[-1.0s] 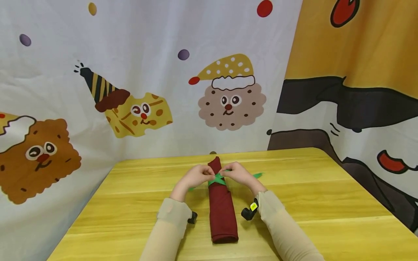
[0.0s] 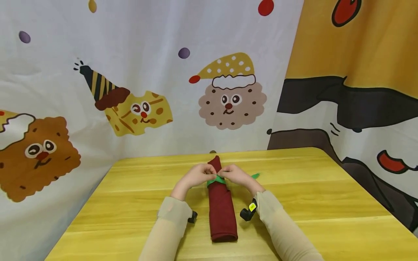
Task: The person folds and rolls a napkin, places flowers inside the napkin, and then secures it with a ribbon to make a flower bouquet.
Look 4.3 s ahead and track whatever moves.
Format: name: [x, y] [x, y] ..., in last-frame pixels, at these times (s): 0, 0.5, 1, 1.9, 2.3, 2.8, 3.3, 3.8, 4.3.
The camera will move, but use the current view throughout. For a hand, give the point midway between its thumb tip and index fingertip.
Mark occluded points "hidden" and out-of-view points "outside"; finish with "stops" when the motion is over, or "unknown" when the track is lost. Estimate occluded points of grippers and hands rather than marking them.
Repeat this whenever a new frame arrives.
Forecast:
right hand: [219, 176] [218, 178] [220, 177] [227, 170] [227, 171] [221, 178] [218, 183] [217, 182] [221, 181]

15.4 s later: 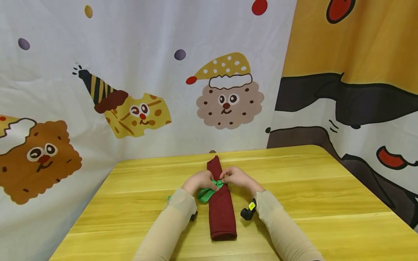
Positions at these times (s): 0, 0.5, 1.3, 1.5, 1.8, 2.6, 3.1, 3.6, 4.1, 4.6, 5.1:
left hand: [214, 187] [216, 185] [214, 187] [214, 186] [215, 185] [216, 184] [216, 184] [213, 185] [207, 184] [205, 186] [202, 185]
right hand: [222, 181] [222, 179] [224, 176] [224, 177] [224, 177] [222, 178] [222, 176] [227, 173] [235, 172] [243, 171] [247, 174]

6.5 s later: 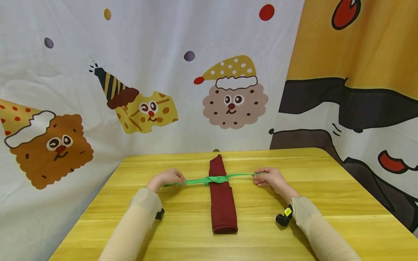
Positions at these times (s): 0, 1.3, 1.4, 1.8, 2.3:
left hand: [186, 184] [174, 182] [173, 181] [170, 185] [169, 186]
right hand: [257, 175] [262, 174] [262, 174] [263, 176] [265, 177]

